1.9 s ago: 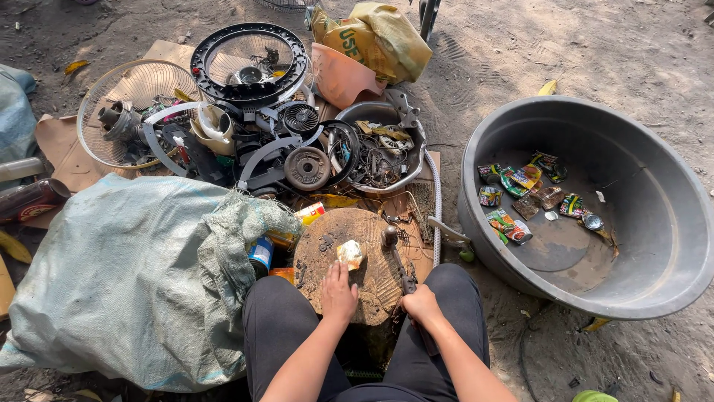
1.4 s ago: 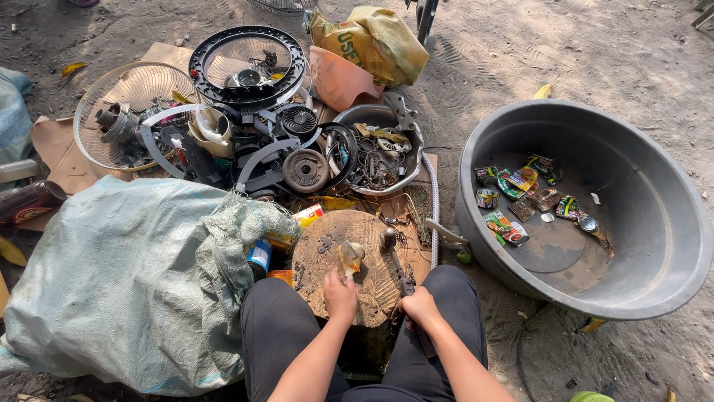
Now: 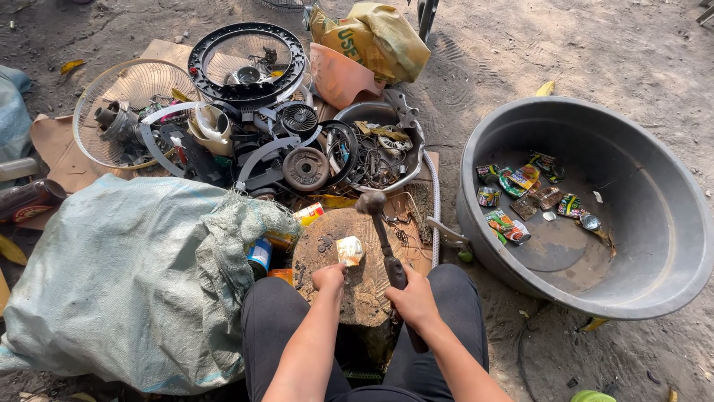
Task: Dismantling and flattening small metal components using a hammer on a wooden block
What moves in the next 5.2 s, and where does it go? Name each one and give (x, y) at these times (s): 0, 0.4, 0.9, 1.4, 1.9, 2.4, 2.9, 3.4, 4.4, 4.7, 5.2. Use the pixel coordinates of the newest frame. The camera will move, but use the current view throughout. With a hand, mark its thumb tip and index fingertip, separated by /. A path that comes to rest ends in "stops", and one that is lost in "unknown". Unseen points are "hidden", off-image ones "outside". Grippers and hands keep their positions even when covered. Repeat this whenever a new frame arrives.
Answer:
hammer: (389, 257) (381, 284) (385, 281) (391, 258) (388, 283) (379, 288) (380, 283) (385, 282) (381, 276) (385, 275) (381, 292)
right hand: (390, 295)/(390, 289) (384, 311)/(387, 309) (387, 310)/(391, 307) (382, 291)/(385, 284) (390, 311)/(395, 311) (387, 312)/(388, 310) (386, 314)/(385, 310) (390, 313)/(391, 310) (381, 299)/(386, 300) (387, 301)/(391, 304) (383, 317)/(386, 316)

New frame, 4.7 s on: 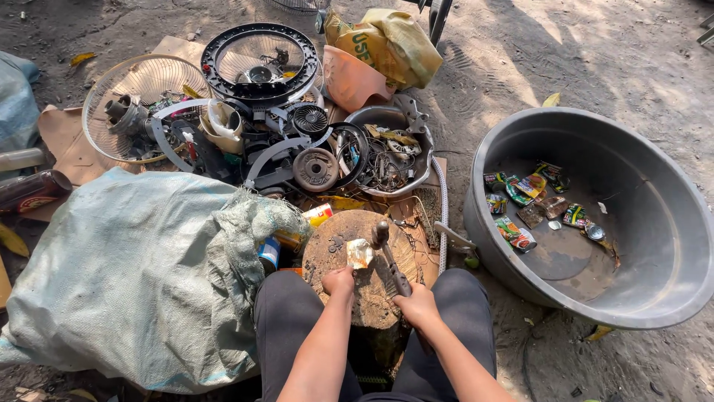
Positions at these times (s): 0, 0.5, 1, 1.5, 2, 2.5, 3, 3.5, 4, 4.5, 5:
hammer: (396, 275) (391, 292) (398, 281) (394, 277) (396, 280) (394, 287) (407, 286) (405, 291) (394, 282) stops
flattened pale tin can: (359, 254) (359, 253) (361, 254) (359, 254) (361, 253) (359, 255) (355, 253) (348, 250) (347, 249) (381, 260) (584, 183)
left hand: (349, 269)/(349, 271) (350, 268)/(349, 270) (350, 268)/(350, 270) (350, 267)/(349, 268) (353, 265)/(351, 268) (351, 267)/(349, 269) (347, 268)/(349, 271) (341, 263)/(343, 264) (339, 265)/(339, 270) (369, 278)/(368, 281) (368, 278)/(371, 283)
right hand: (397, 300)/(402, 303) (392, 317)/(395, 316) (398, 307)/(399, 308) (394, 308)/(398, 306) (397, 305)/(402, 305) (396, 311)/(397, 311) (410, 310)/(413, 308) (403, 313)/(407, 314) (379, 294)/(391, 305) (386, 271)/(388, 266) (513, 245)/(525, 235)

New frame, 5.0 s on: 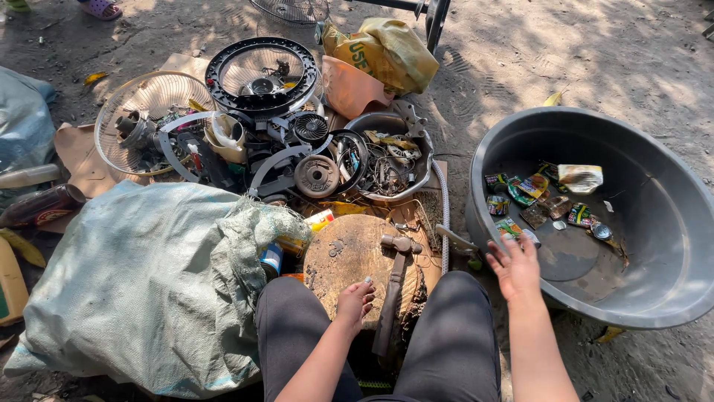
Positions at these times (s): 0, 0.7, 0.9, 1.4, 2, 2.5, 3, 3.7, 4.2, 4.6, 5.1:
flattened pale tin can: (580, 179) (579, 196) stops
left hand: (367, 281)/(370, 286) (349, 275)/(352, 272) (349, 274)/(352, 270) (339, 269)/(341, 266) (294, 251)/(295, 246) (267, 250)/(255, 254) (246, 255)/(231, 255) (256, 260)/(248, 264) (231, 254)/(219, 255) (256, 260)/(246, 260) (262, 261)/(262, 266)
right hand: (507, 242)/(521, 233) (377, 316)/(398, 303) (385, 305)/(388, 298) (387, 314)/(405, 306) (358, 312)/(365, 272) (346, 304)/(344, 269) (341, 300)/(335, 268) (335, 295)/(322, 269) (320, 282)/(299, 261) (314, 283)/(291, 264) (291, 280)/(270, 264)

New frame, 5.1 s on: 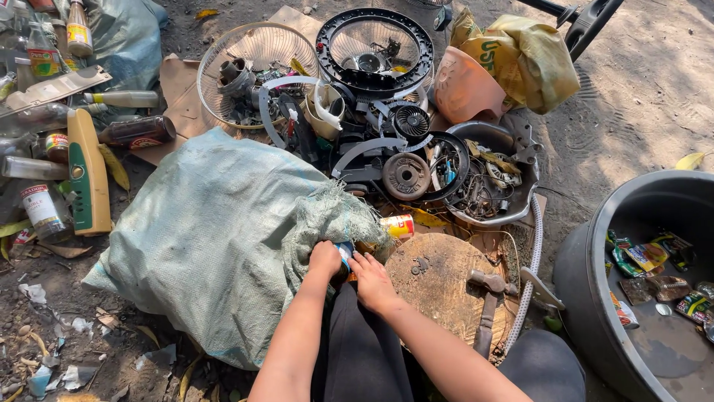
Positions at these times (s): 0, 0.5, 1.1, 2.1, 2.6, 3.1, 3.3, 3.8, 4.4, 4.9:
hammer: (488, 315) (488, 315) (488, 315) (488, 315) (488, 315) (488, 315) (488, 315) (488, 315) (488, 338) (489, 340)
small green-labelled tin can: hidden hidden hidden hidden (330, 252) (408, 273) (434, 296) (448, 294) (447, 292) (454, 300)
left hand: (334, 249)/(331, 253) (329, 241)/(325, 247) (318, 242)/(314, 247) (317, 240)/(315, 249) (323, 235)/(326, 242) (414, 278)/(388, 253) (437, 307)/(418, 274) (448, 308)/(439, 278) (438, 308)/(437, 284) (442, 312)/(443, 286)
right hand: (367, 284)/(350, 260) (344, 275)/(333, 256) (346, 279)/(336, 257) (349, 274)/(345, 256) (346, 280)/(347, 252) (418, 299)/(421, 274) (456, 328)/(465, 305) (465, 341)/(488, 317) (468, 338)/(490, 316) (463, 337)/(469, 331)

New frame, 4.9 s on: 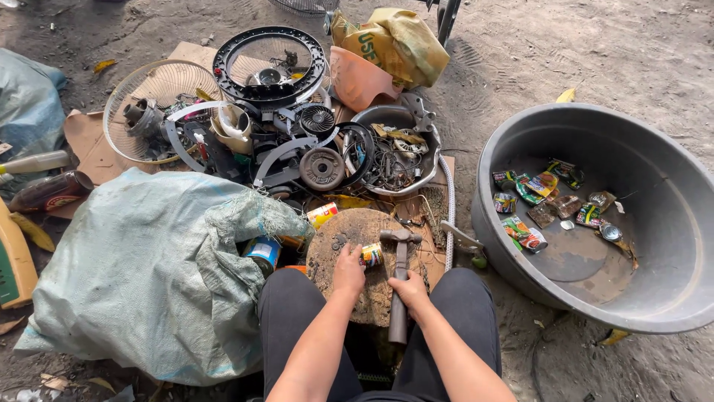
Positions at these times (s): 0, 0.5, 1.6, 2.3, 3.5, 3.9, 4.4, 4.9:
hammer: (400, 277) (409, 274) (393, 297) (402, 295) (408, 269) (403, 291) (411, 296) (410, 298)
small green-labelled tin can: (370, 256) (369, 257) (367, 259) (369, 260) (367, 258) (367, 260) (359, 256) (356, 272)
left hand: (363, 269)/(358, 246) (355, 252)/(357, 254) (349, 258)/(351, 257) (349, 258)/(356, 265) (351, 255)/(357, 263) (351, 267)/(355, 263) (367, 250)/(353, 273) (346, 280)/(350, 254)
right hand: (385, 284)/(392, 279) (403, 289)/(405, 274) (391, 305)/(396, 307) (399, 302)/(399, 311) (398, 274)/(402, 275) (399, 297)/(401, 307) (409, 302)/(409, 310) (407, 302)/(408, 309)

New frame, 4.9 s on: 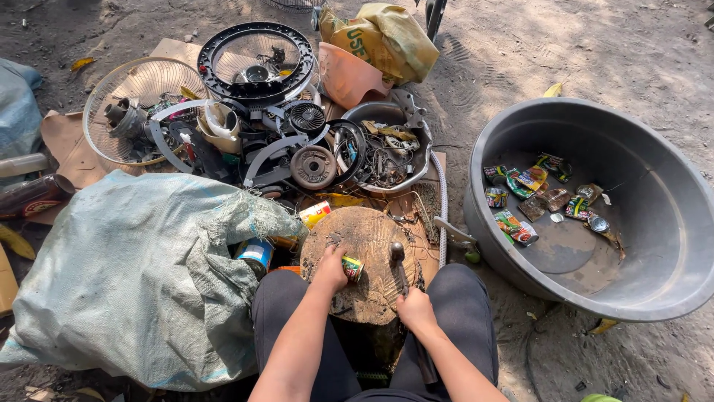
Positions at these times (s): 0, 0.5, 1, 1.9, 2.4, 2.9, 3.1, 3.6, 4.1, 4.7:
hammer: (405, 294) (405, 292) (408, 271) (396, 289) (407, 288) (411, 287) (409, 274) (399, 288) (392, 295) (406, 279)
small green-labelled tin can: (350, 269) (364, 255) stops
left hand: (341, 278)/(344, 251) (348, 267)/(352, 249) (357, 273)/(357, 262) stops
right hand: (402, 298)/(404, 305) (401, 298)/(403, 304) (399, 276)/(403, 281) (393, 293)/(395, 300) (399, 292)/(402, 296) (398, 289)/(405, 291) (400, 275)/(402, 280) (393, 292)/(395, 302) (388, 297)/(391, 303) (396, 280)/(401, 286)

